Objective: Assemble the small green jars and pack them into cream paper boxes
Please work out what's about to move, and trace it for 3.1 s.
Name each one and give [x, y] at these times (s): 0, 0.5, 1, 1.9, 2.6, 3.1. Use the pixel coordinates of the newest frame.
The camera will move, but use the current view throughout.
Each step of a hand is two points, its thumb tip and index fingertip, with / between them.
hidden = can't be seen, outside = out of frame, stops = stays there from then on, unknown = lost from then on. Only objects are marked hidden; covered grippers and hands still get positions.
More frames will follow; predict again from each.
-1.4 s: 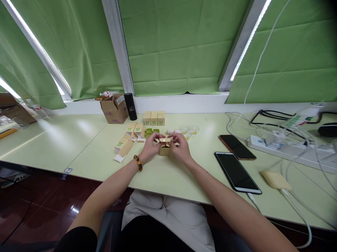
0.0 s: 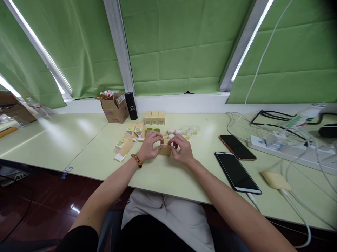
left hand: [163, 145]/[162, 145] [161, 145]/[161, 147] [159, 141]/[162, 140] [157, 138]/[156, 146] [155, 136]/[156, 139] [165, 150]/[168, 136]
right hand: [170, 145]/[170, 146] [170, 147]/[171, 149] [171, 150]/[170, 145] [173, 139]/[174, 138] [174, 146]/[172, 147] [173, 146]/[171, 147]

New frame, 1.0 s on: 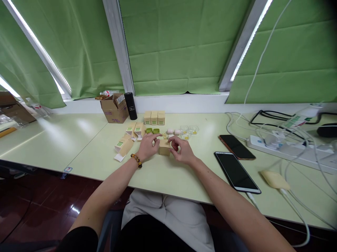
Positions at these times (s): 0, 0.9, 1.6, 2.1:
left hand: [159, 141]/[162, 140] [157, 138]/[155, 146] [154, 136]/[155, 139] [165, 150]/[168, 136]
right hand: [170, 150]/[169, 145] [173, 139]/[173, 138] [174, 146]/[171, 147] [173, 146]/[171, 147]

